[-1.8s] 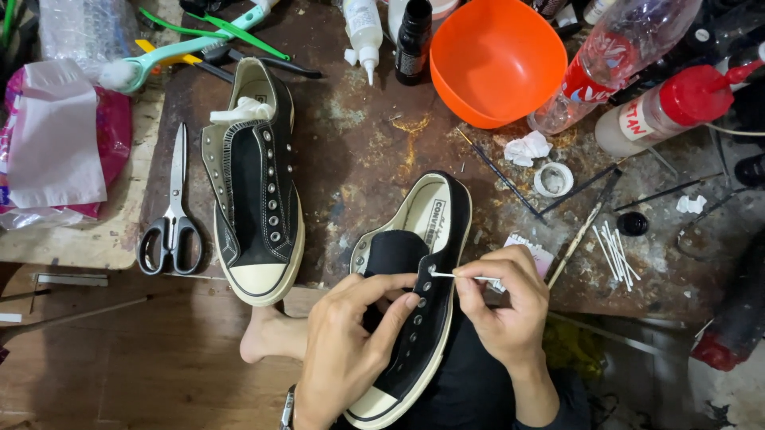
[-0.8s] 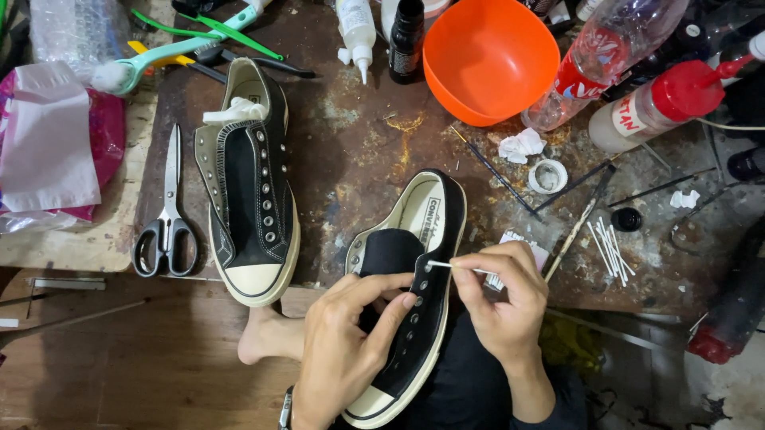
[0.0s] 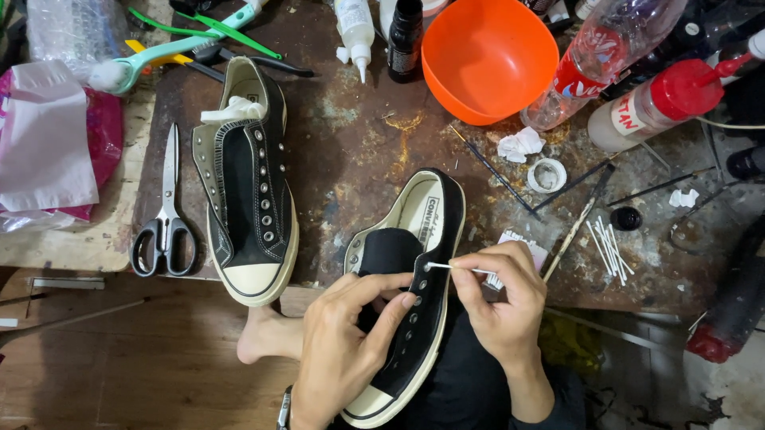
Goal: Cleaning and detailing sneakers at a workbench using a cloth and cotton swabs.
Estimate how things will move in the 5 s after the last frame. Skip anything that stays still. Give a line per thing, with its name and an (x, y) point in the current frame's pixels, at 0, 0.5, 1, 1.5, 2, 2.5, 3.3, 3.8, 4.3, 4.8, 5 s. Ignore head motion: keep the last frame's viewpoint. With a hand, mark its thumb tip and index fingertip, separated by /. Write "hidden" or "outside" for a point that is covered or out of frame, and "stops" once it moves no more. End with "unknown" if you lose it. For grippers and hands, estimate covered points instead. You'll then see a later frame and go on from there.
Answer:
white cotton swab: (460, 269) (462, 270) (473, 277) (475, 279) (476, 282) (476, 284) (479, 274) stops
left hand: (410, 297)/(414, 280) (416, 301)/(417, 283) (421, 283)/(423, 273) (429, 268)/(429, 283) (433, 269)/(432, 284) (435, 270)/(432, 285) (434, 270)/(433, 283) (427, 263)/(436, 267) (427, 264)/(437, 269) (427, 263)/(436, 267) (425, 263)/(436, 258)
right hand: (457, 265)/(457, 265) (462, 267)/(460, 264) (475, 274)/(471, 270) (479, 279)/(475, 271) (476, 277)/(473, 274) (475, 278)/(472, 273) (482, 272)/(478, 268) (478, 269)/(474, 262) stops

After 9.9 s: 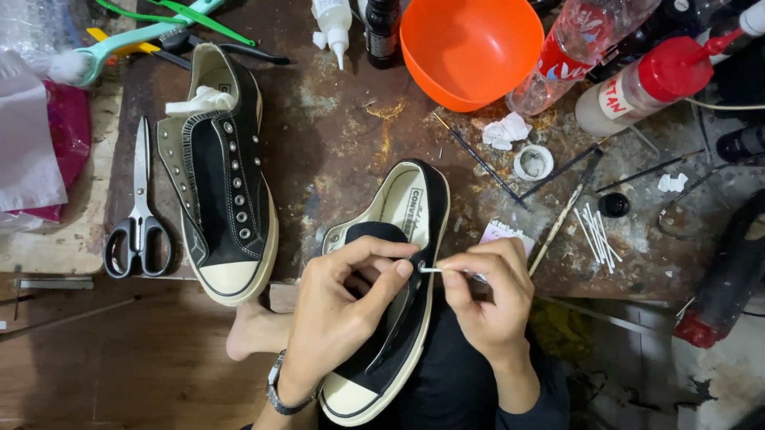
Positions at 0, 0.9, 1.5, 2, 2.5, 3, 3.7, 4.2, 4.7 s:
white cotton swab: (452, 270) (438, 292) (435, 289) (435, 291) (434, 287) (429, 283) (431, 284) stops
left hand: (408, 264)/(419, 257) (388, 282)/(397, 277) stops
right hand: (454, 264)/(452, 261) (441, 293)/(438, 284) (436, 289)/(434, 284) (437, 289)/(435, 284) (434, 285)/(430, 279) (433, 281)/(428, 278) (432, 283)/(429, 277) stops

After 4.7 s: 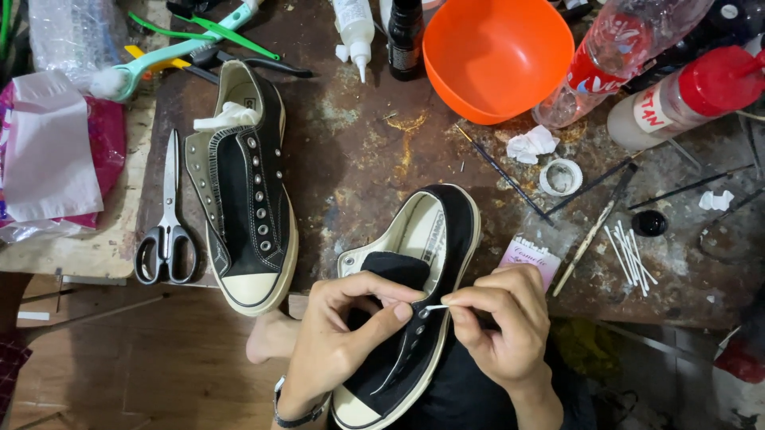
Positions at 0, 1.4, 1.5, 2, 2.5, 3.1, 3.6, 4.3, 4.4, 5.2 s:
black Converse sneaker: (403, 307) (399, 307) (398, 307) (398, 309) (398, 308) (398, 310) (400, 309) (383, 309) (382, 310) (389, 309)
white cotton swab: (455, 306) (453, 316) (456, 314) (461, 312) (455, 304) (455, 309) (460, 305) (477, 320) (478, 320) (476, 307)
left hand: (411, 306)/(420, 301) (412, 304)/(421, 296) (412, 304)/(420, 297) (412, 301)/(412, 279) (408, 298)/(396, 278) (410, 298)/(396, 280) (411, 297)/(396, 282) (423, 299)/(403, 272) (423, 300)/(403, 270) (407, 288)/(402, 254)
right hand: (455, 306)/(454, 295) (454, 317)/(449, 304) (454, 319)/(450, 305) (459, 319)/(458, 304) (457, 307)/(452, 297) (455, 310)/(452, 303) (458, 304)/(452, 300) (470, 314)/(475, 309) (468, 314)/(473, 309) (469, 299)/(473, 299)

